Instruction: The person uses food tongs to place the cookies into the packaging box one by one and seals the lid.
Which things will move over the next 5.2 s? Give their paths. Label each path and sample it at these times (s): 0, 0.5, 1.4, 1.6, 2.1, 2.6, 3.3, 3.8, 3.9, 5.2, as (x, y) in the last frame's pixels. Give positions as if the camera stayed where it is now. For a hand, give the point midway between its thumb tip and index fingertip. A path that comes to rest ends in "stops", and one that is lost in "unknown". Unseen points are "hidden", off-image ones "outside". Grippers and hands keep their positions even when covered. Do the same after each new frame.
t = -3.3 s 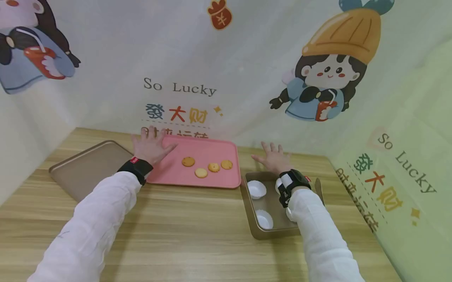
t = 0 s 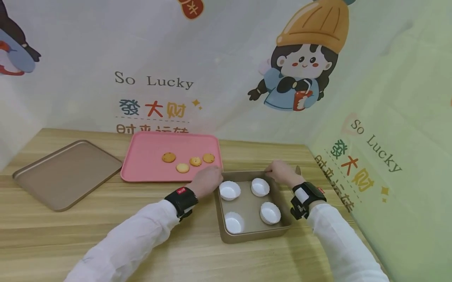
square brown tin box: (251, 205) (237, 207) (210, 209) (204, 210) stops
metal food tongs: (298, 172) (298, 172) (298, 172) (298, 172) (298, 172) (298, 172) (295, 185) (293, 184) (293, 184) (210, 156)
left hand: (212, 177) (203, 176) (182, 175) (176, 175) (172, 175) (169, 185) (168, 191) (166, 191) stops
right hand: (260, 173) (251, 175) (233, 176) (229, 176) (226, 176) (225, 175) (286, 176) (284, 188) (285, 188) (223, 162)

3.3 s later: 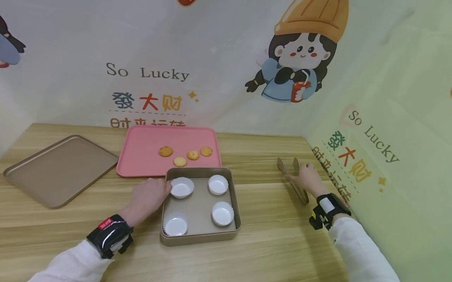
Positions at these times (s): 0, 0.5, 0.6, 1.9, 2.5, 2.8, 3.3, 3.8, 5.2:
metal food tongs: (294, 178) (292, 177) (292, 177) (211, 151) (208, 150) (208, 150) (207, 147) (196, 156) (175, 168)
golden brown cookie: (206, 151) (206, 151) (206, 151) (206, 151) (206, 151) (205, 151) (207, 146) (198, 155) (180, 192)
right hand: (283, 169) (282, 181) (283, 181) (220, 156) (217, 156) (217, 156) (217, 154) (216, 160) (205, 171)

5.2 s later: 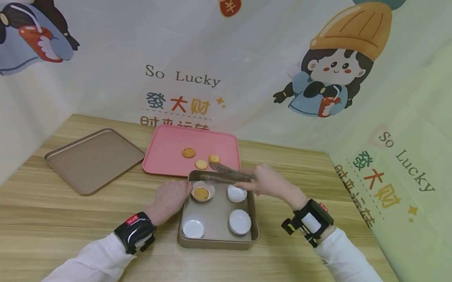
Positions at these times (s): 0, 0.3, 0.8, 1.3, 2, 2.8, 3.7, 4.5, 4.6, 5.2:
metal food tongs: (232, 176) (238, 156) (232, 158) (231, 159) (232, 158) (233, 161) (247, 161) (256, 191) (255, 191) (245, 168)
yellow swirl cookie: (214, 159) (214, 159) (214, 159) (215, 160) (218, 157) (219, 160) (228, 156) (237, 189) (236, 189) (234, 194)
right hand: (229, 176) (234, 160) (229, 163) (228, 164) (229, 162) (231, 166) (243, 163) (256, 193) (256, 193) (245, 173)

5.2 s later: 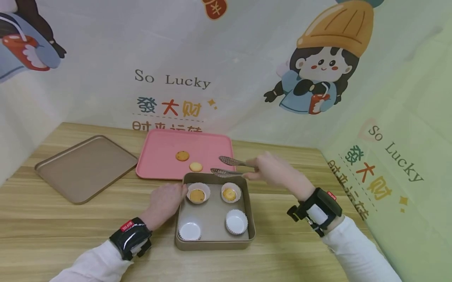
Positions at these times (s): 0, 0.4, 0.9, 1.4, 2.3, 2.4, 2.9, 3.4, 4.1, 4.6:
metal food tongs: (238, 168) (223, 159) (215, 162) (211, 164) (211, 163) (212, 161) (224, 160) (220, 197) (215, 221) (213, 185)
pale round cookie: (196, 167) (196, 167) (196, 167) (196, 167) (196, 163) (197, 161) (203, 160) (197, 199) (189, 232) (189, 232)
right hand: (239, 172) (223, 163) (215, 165) (211, 168) (212, 166) (213, 164) (223, 163) (223, 195) (219, 216) (218, 186)

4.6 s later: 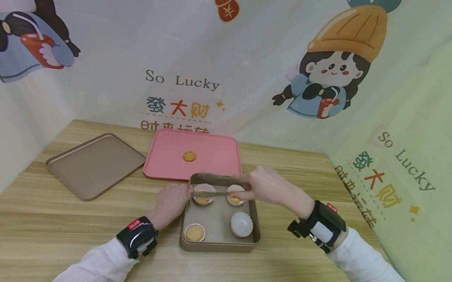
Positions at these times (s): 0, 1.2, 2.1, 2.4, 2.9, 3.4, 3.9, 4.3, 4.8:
metal food tongs: (221, 186) (204, 155) (202, 156) (202, 155) (210, 151) (236, 155) (259, 186) (265, 212) (261, 221)
brown chip cookie: (189, 157) (189, 157) (190, 155) (190, 154) (196, 151) (218, 153) (238, 184) (243, 212) (243, 224)
right hand: (226, 188) (207, 158) (203, 158) (204, 159) (212, 157) (234, 159) (262, 189) (266, 209) (265, 218)

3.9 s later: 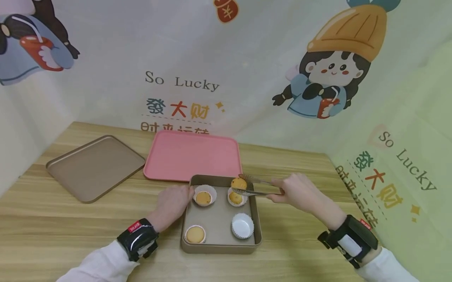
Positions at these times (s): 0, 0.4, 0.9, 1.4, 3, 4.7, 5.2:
metal food tongs: (260, 187) (265, 213) (261, 222) (264, 208) (292, 180) (291, 187) (291, 187)
brown chip cookie: (239, 185) (244, 213) (243, 225) (239, 231) stops
left hand: (187, 190) (187, 190) (187, 190) (188, 190) (189, 189) (144, 182) unknown
right hand: (262, 190) (266, 210) (266, 219) (268, 206) (284, 186) (249, 194) (248, 195)

